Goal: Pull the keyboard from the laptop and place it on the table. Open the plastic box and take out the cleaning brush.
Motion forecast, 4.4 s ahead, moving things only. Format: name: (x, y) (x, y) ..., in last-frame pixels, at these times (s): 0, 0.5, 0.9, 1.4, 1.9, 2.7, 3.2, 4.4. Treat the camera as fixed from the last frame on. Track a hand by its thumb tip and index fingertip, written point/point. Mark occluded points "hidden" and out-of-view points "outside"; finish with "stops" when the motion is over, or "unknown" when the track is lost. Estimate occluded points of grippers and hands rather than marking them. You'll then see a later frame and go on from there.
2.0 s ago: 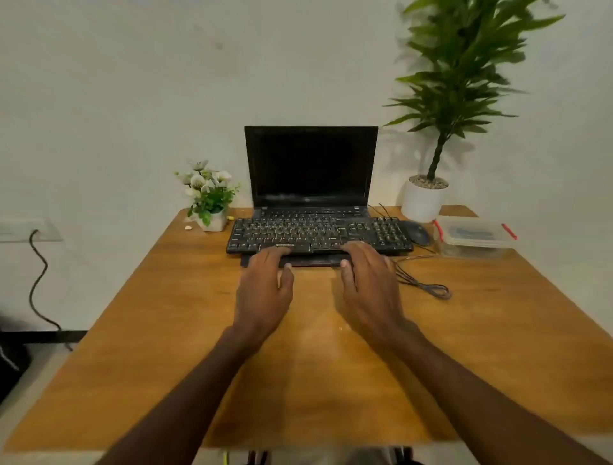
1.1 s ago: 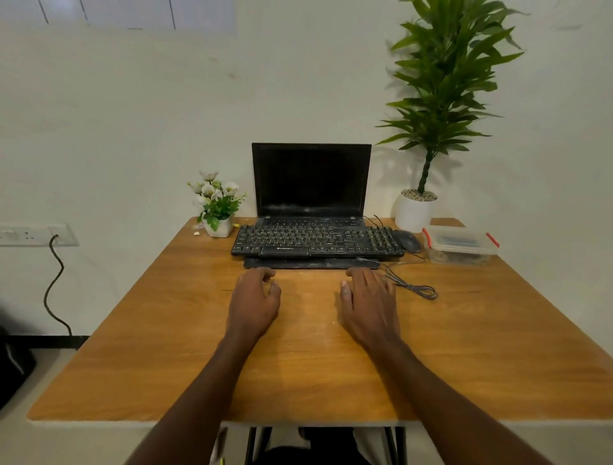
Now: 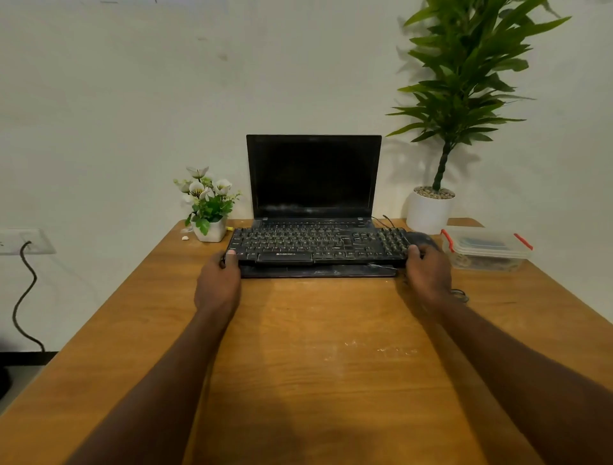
black external keyboard: (321, 244) (314, 257) (325, 317) (334, 358) (335, 366) (331, 371) (314, 369) (314, 369)
clear plastic box with red clips: (485, 255) (485, 255) (485, 255) (485, 255) (485, 255) (485, 255) (485, 255) (500, 260)
left hand: (227, 247)/(226, 249) (196, 266)/(201, 264) (160, 341)/(168, 330) (159, 375)/(169, 364) (157, 391)/(169, 378) (165, 388)/(164, 382) (368, 310)/(369, 300) (464, 245)/(468, 248)
right hand: (416, 247)/(410, 255) (433, 263)/(436, 257) (475, 328)/(480, 317) (496, 371)/(498, 358) (499, 379)/(496, 366) (498, 375)/(494, 370) (485, 364)/(480, 344) (534, 249)/(533, 243)

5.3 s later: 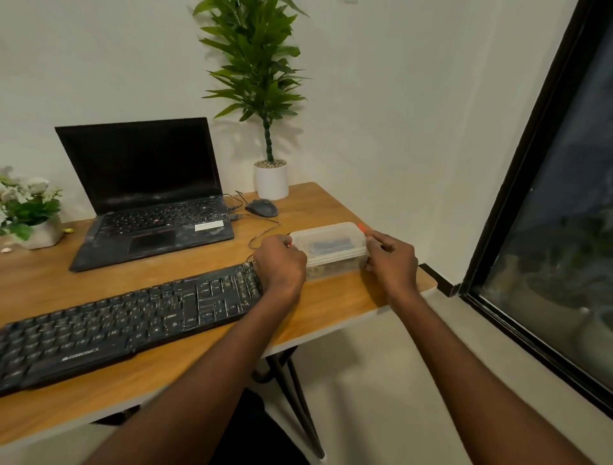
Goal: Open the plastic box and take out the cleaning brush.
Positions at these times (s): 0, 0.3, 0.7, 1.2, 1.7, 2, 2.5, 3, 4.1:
clear plastic box with red clips: (330, 259) (329, 257) (333, 253) (330, 243) stops
clear plastic lid: (329, 241) (327, 238) (331, 236) (327, 227) (356, 253) (357, 285) stops
black cleaning brush: hidden hidden hidden hidden (331, 238) (331, 238) (331, 238) (326, 238) (260, 321)
left hand: (288, 249)/(296, 245) (291, 259)/(293, 258) (299, 235)/(294, 244) (298, 231)/(295, 242) (312, 263)/(314, 260) (309, 293)/(320, 273) (316, 264)/(311, 240) (318, 264)/(310, 239) (212, 336)/(227, 316)
right hand: (370, 236)/(367, 226) (366, 234)/(364, 227) (374, 229)/(365, 242) (364, 223)/(365, 224) (399, 236)/(391, 244) (397, 276)/(392, 263) (351, 219)/(346, 215) (334, 241)/(325, 226) (258, 316)/(251, 309)

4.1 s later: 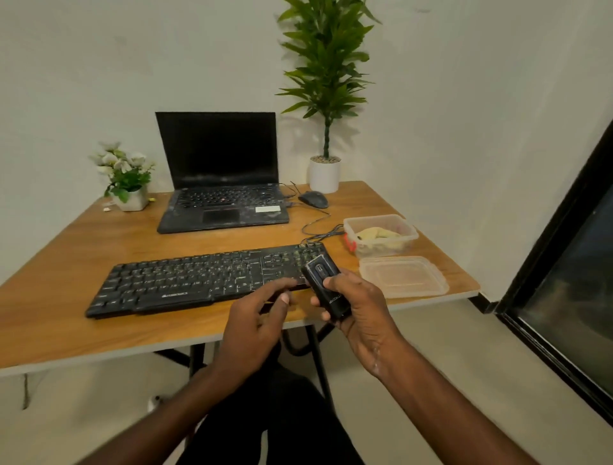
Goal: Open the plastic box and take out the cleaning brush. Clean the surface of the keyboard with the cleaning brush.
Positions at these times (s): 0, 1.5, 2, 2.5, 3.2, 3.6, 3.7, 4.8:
black cleaning brush: (327, 286) (278, 328) (279, 304) (279, 298) (134, 228) (115, 243) (111, 234) (105, 243)
left hand: (284, 294)/(295, 280) (271, 345)/(276, 301) (277, 331)/(269, 289) (278, 327)/(265, 282) (134, 315)/(108, 248) (134, 319)/(103, 247) (134, 319)/(104, 246) (132, 311)/(98, 241)
right hand: (323, 283)/(316, 277) (273, 322)/(271, 323) (272, 308)/(282, 302) (272, 301)/(292, 276) (131, 245)/(132, 203) (117, 258)/(101, 221) (115, 252)/(100, 212) (108, 257)/(89, 219)

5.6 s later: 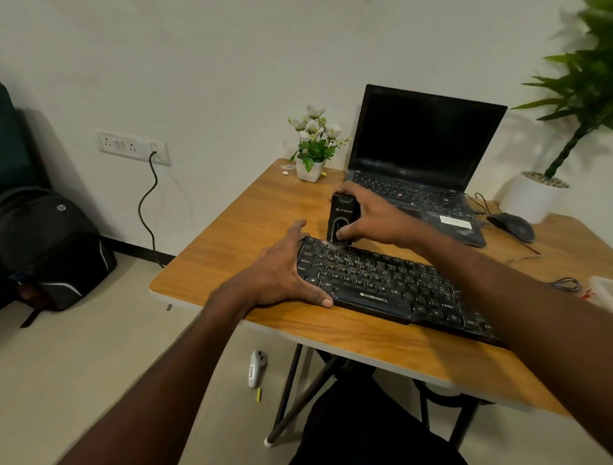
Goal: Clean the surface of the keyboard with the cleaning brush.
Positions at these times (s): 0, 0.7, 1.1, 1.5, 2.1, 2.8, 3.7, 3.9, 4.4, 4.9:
black cleaning brush: (343, 219) (332, 216) (358, 226) (352, 217) (327, 211) (357, 227) (371, 232) (391, 233) (390, 224) (381, 228)
left hand: (333, 304)/(309, 218) (335, 307)/(310, 222) (335, 306)/(313, 224) (334, 306)/(312, 225) (332, 307)/(308, 225) (333, 307)/(308, 226) (332, 308)/(313, 230) (333, 307)/(313, 232) (332, 308)/(314, 234) (337, 258)/(314, 222)
right hand: (342, 235)/(336, 195) (328, 234)/(324, 191) (354, 244)/(345, 202) (350, 238)/(346, 193) (321, 231)/(317, 185) (358, 240)/(341, 199) (370, 246)/(362, 201) (392, 247)/(376, 204) (387, 239)/(377, 198) (378, 244)/(374, 202)

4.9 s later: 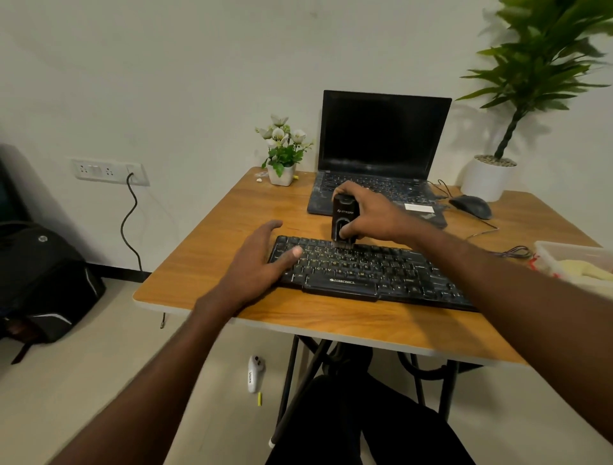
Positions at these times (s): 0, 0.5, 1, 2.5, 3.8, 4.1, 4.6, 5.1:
black cleaning brush: (345, 220) (367, 225) (357, 222) (390, 225) (451, 224) (455, 229) (457, 234) (486, 239)
left hand: (304, 250)/(283, 221) (325, 256)/(324, 244) (325, 256)/(320, 247) (322, 257)/(319, 250) (390, 261)/(378, 256) stops
right hand: (344, 234)/(336, 197) (367, 237)/(349, 202) (356, 235)/(348, 199) (392, 241)/(384, 203) (442, 238)/(448, 199) (451, 248)/(440, 207) (453, 251)/(447, 208) (482, 255)/(479, 211)

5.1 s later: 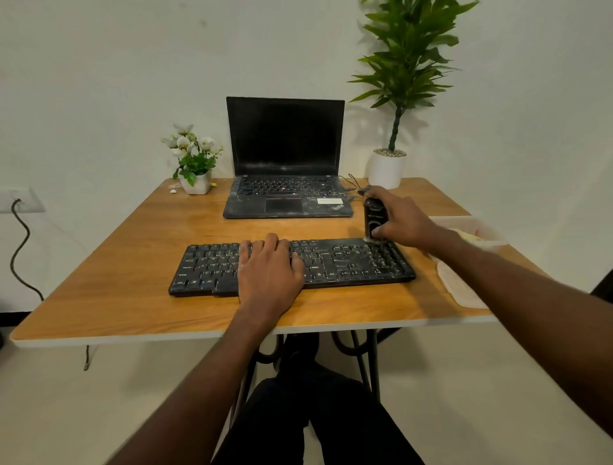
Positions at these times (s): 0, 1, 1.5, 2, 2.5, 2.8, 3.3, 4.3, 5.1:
black cleaning brush: (375, 220) (371, 215) (372, 218) (379, 214) (389, 217) (386, 212) (394, 218) (382, 221) (251, 215)
left hand: (293, 253)/(285, 251) (294, 253)/(283, 250) (291, 253)/(282, 254) (291, 254)/(282, 253) (292, 255)/(283, 254) (291, 254)/(284, 256) (291, 253)/(283, 255) (291, 251)/(284, 254) (198, 285)/(177, 230)
right hand: (374, 234)/(367, 197) (362, 226)/(371, 193) (368, 233)/(370, 196) (375, 230)/(374, 194) (381, 229)/(380, 196) (379, 224)/(384, 191) (384, 231)/(393, 199) (380, 236)/(370, 202) (243, 227)/(242, 186)

